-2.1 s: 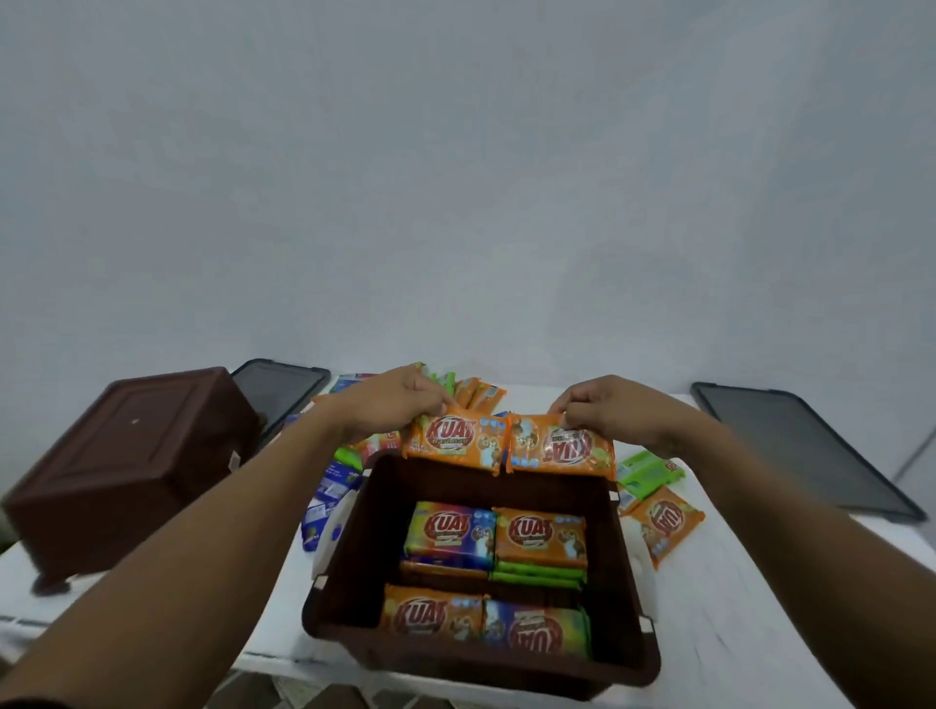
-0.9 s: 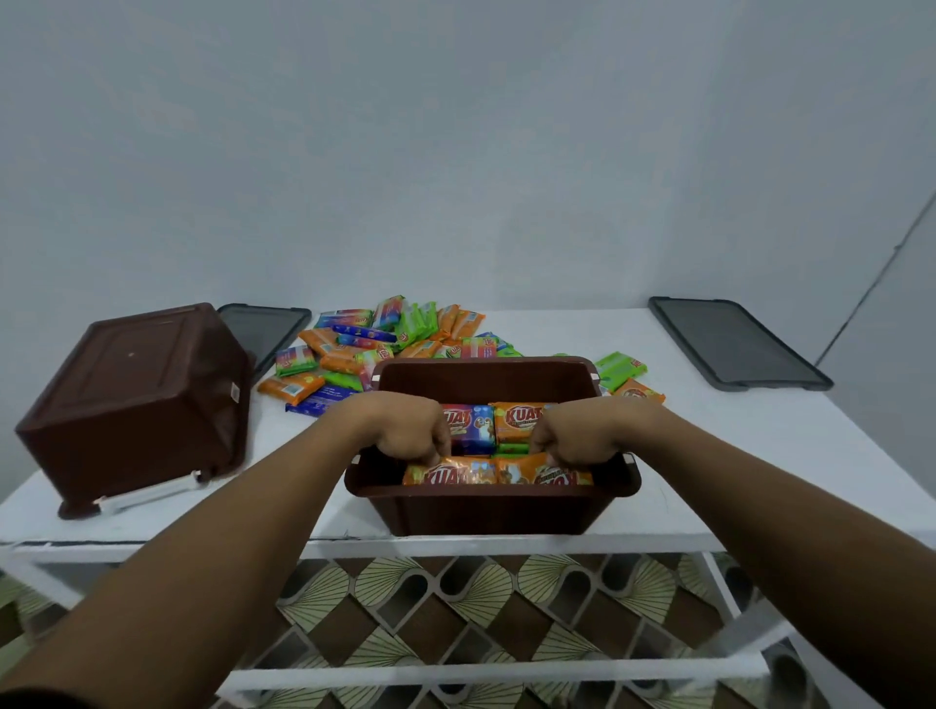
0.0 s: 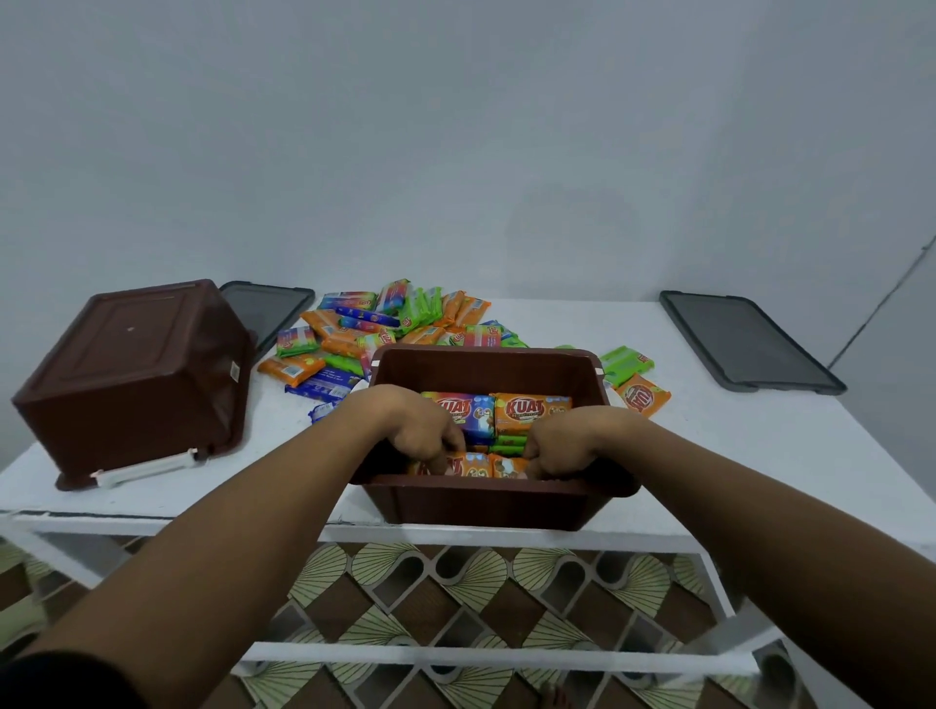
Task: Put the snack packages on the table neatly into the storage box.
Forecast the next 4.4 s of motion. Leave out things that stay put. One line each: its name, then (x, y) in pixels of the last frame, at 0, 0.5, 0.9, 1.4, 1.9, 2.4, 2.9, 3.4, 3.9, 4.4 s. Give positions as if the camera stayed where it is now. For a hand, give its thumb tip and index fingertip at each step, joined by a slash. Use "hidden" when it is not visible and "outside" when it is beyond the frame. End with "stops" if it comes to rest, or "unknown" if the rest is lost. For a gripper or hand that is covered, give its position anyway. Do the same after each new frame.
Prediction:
rainbow snack packet: hidden hidden (480, 346) (480, 346) (477, 349) (471, 334) (464, 312) (452, 331) (445, 383) (456, 412)
green snack packet: hidden hidden (519, 347) (519, 347) (504, 350) (499, 346) (529, 301) (535, 316) (535, 384) (525, 410)
left hand: (449, 468)/(465, 460) (515, 328)/(504, 328) (512, 293)/(509, 302) (504, 339)/(482, 339) (500, 357)/(472, 324) (471, 323)/(474, 319) (479, 302)/(470, 301) (461, 323)/(469, 305) (453, 377)/(465, 360) (462, 391)/(473, 384)
right hand: (528, 471)/(543, 478) (536, 358)/(533, 356) (560, 304)/(562, 308) (530, 329)/(525, 329) (513, 358)/(500, 340) (516, 342)/(502, 338) (541, 278)/(549, 291) (531, 302)/(539, 314) (526, 376)/(530, 369) (523, 394)/(521, 384)

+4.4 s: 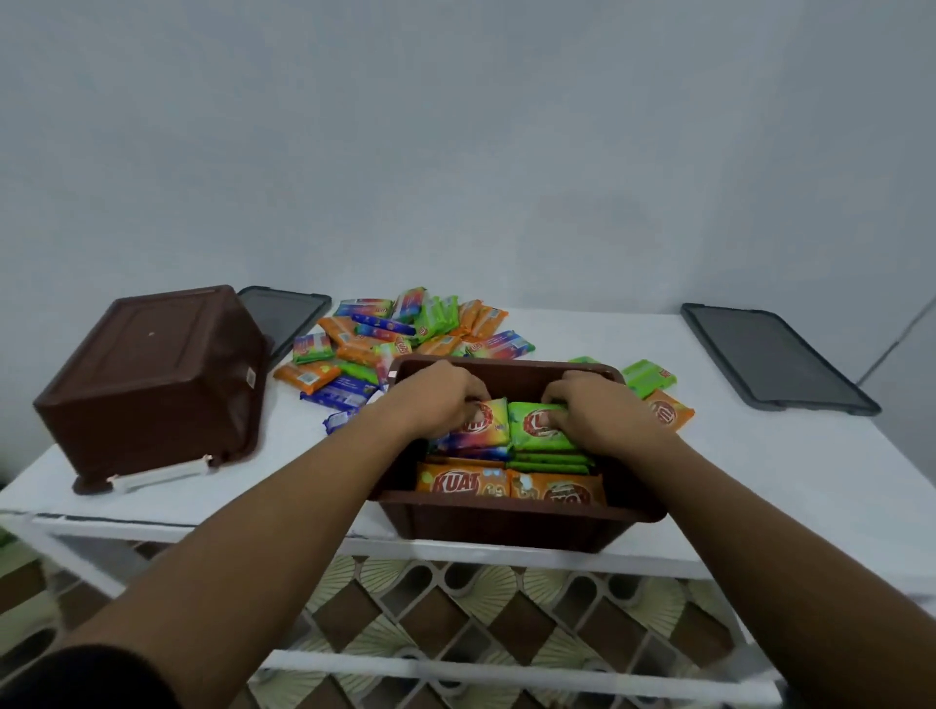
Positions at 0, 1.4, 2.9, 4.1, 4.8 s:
green snack packets: (585, 365) (585, 365) (585, 365) (580, 332) (510, 347)
green snack packets: (646, 377) (646, 377) (646, 377) (647, 341) (615, 349)
left hand: (481, 405)/(491, 398) (487, 445)/(483, 434) (576, 321)/(579, 319) (583, 343)/(595, 333) (547, 335)/(551, 360)
right hand: (543, 409)/(541, 399) (523, 452)/(549, 427) (629, 338)/(623, 334) (643, 351)/(647, 342) (590, 332)/(590, 355)

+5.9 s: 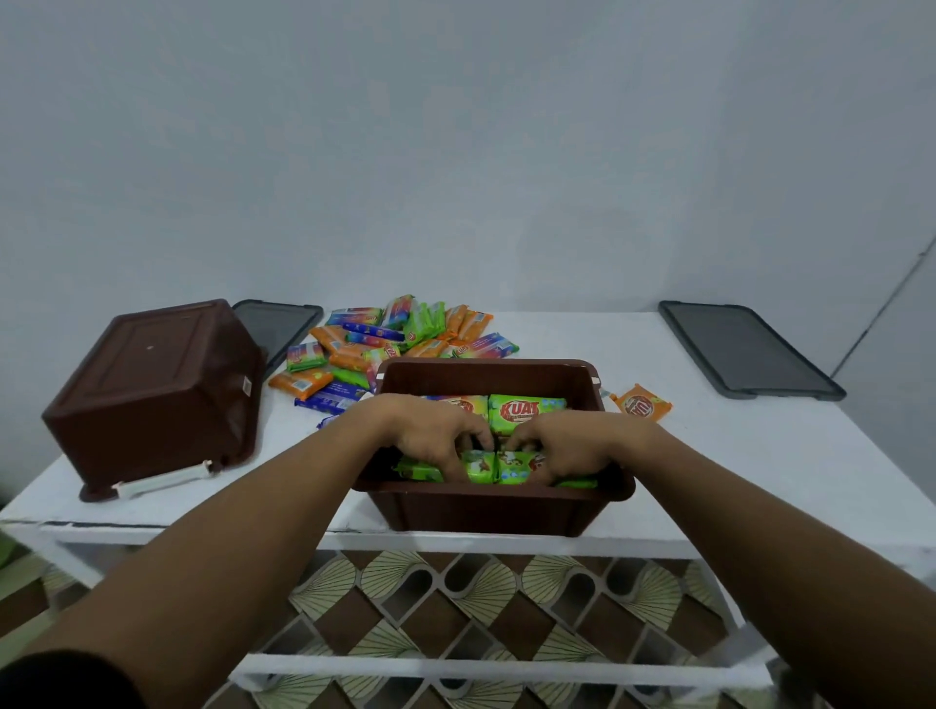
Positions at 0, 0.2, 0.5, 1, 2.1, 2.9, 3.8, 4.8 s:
green snack packets: (445, 468) (447, 468) (447, 471) (447, 470) (452, 485) stops
rainbow snack packet: (487, 346) (487, 346) (487, 346) (487, 346) (487, 346) (495, 350) (487, 304) (461, 398)
orange snack packet: (601, 388) (601, 388) (601, 388) (601, 388) (601, 388) (600, 393) (569, 291) (521, 399)
left hand: (466, 481)/(493, 447) (464, 474)/(477, 449) (459, 479)/(468, 467) (470, 471)/(465, 454) (497, 312)/(503, 313) (499, 363)/(490, 332) (512, 292)/(505, 299) (472, 424)/(477, 359)
right hand: (525, 482)/(504, 446) (516, 480)/(506, 450) (521, 481)/(515, 471) (520, 481)/(505, 453) (559, 342)/(555, 337) (594, 408)/(573, 383) (559, 293)/(556, 291) (505, 431)/(522, 399)

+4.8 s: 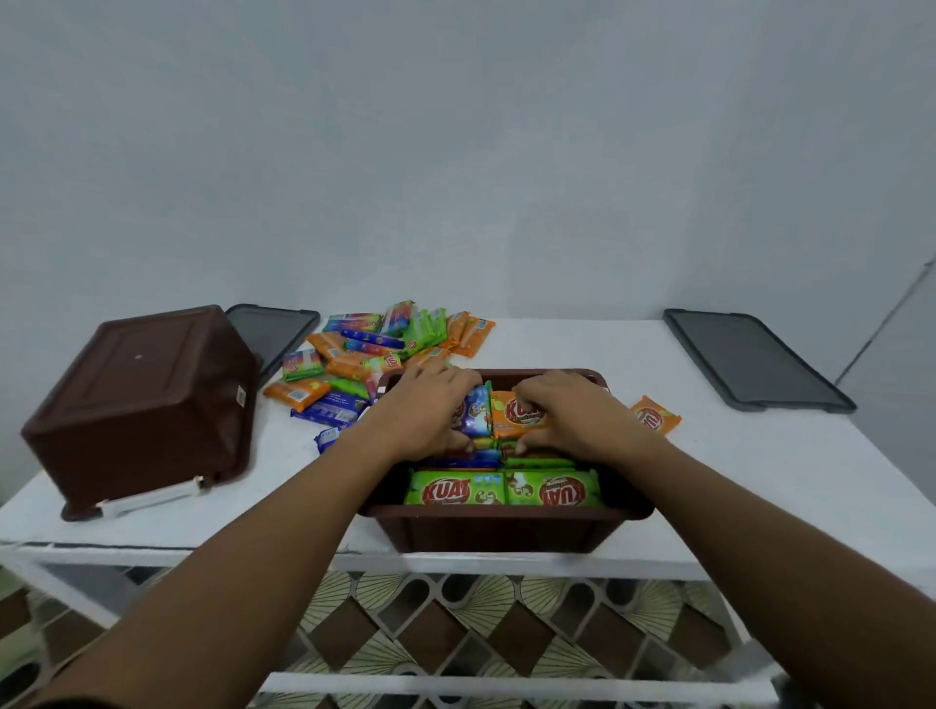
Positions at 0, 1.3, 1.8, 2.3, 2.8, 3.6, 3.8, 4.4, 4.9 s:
orange snack packet: hidden hidden hidden hidden hidden (570, 355) (563, 331) (513, 362) (462, 464)
orange snack packet: (652, 417) (652, 417) (652, 417) (652, 417) (644, 419) (623, 392) (622, 359) (595, 365) (561, 468)
left hand: (479, 440)/(483, 371) (450, 435)/(437, 424) (515, 329)/(512, 335) (597, 379)/(588, 378) (569, 408)/(530, 412) (584, 361)/(557, 361) (589, 329)/(548, 340) (554, 336)/(525, 359) (491, 440)/(480, 462)
right hand: (513, 448)/(532, 414) (521, 427)/(524, 410) (598, 343)/(589, 346) (639, 397)/(612, 381) (652, 439)/(611, 413) (615, 409)/(593, 383) (614, 379)/(592, 347) (586, 389)/(553, 343) (550, 494)/(514, 443)

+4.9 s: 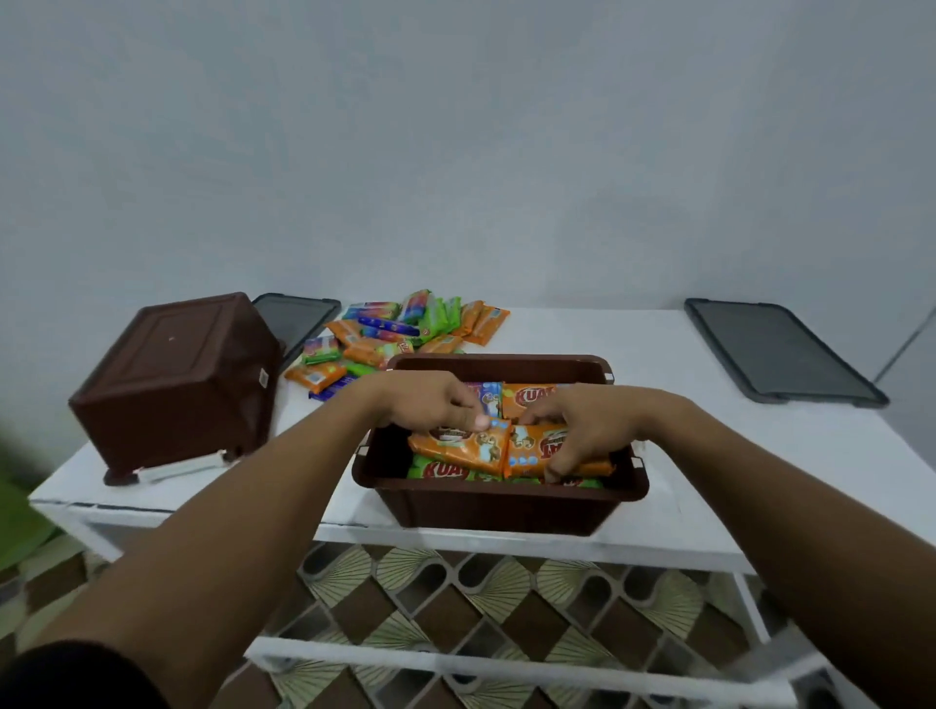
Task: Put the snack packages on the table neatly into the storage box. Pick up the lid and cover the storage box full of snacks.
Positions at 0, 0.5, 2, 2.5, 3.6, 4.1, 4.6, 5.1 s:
orange snack packet: (459, 443) (458, 463) hidden hidden hidden (455, 470) stops
gray plastic lid: (781, 351) (781, 351) (781, 351) (783, 359) (735, 349) (646, 342) (543, 338) (499, 373)
left hand: (490, 421)/(478, 442) (483, 442)/(485, 452) (776, 294)/(755, 301) (764, 286)/(770, 292) (696, 257)/(693, 260) (568, 260)/(580, 266) (417, 312)/(426, 308) (361, 361)/(370, 353)
right hand: (545, 475)/(514, 425) (525, 468)/(512, 451) (810, 368)/(805, 371) (844, 401)/(824, 405) (814, 393)/(802, 388) (754, 373)/(748, 368) (683, 332)/(668, 324) (635, 368)/(625, 358)

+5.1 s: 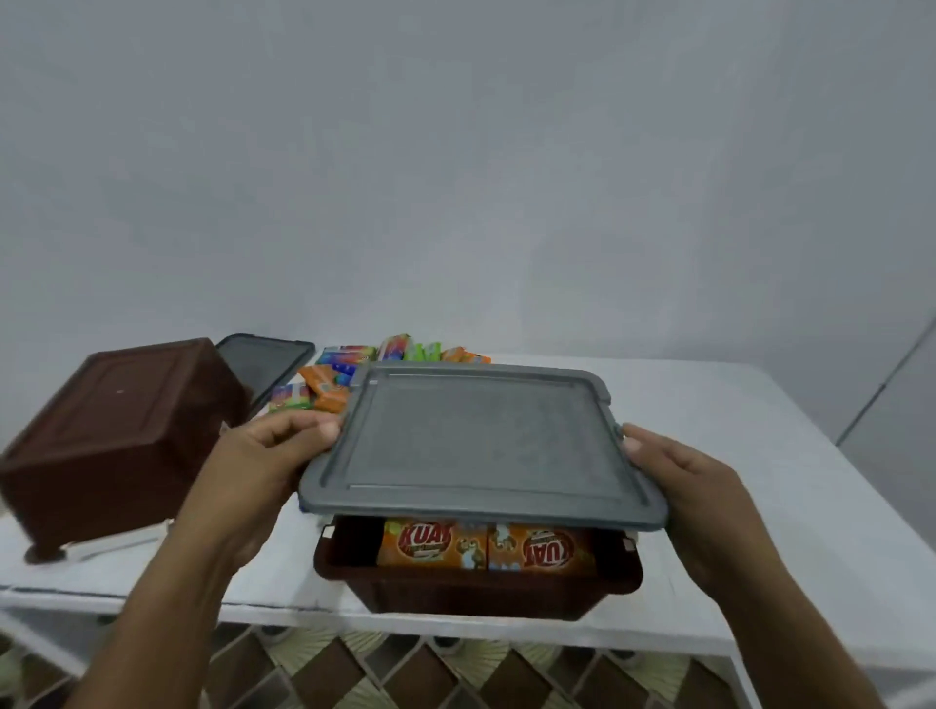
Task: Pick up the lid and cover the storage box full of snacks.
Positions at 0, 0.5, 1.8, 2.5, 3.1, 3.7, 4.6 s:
gray plastic lid: (481, 443) (478, 497) (478, 494) (479, 495) (542, 435) (617, 326) (601, 325)
brown storage box: (478, 544) (478, 544) (478, 544) (478, 528) (536, 475) (608, 359) (595, 356)
left hand: (329, 431)/(340, 421) (346, 490)/(343, 475) (332, 479)/(346, 479) (367, 472)/(371, 479) (440, 393)/(439, 401) (535, 295)/(532, 324) (526, 295)/(522, 324)
right hand: (626, 442)/(614, 431) (611, 496)/(619, 467) (591, 471)/(597, 508) (591, 473)/(587, 499) (655, 417)/(645, 437) (696, 308)/(690, 332) (676, 304)/(666, 337)

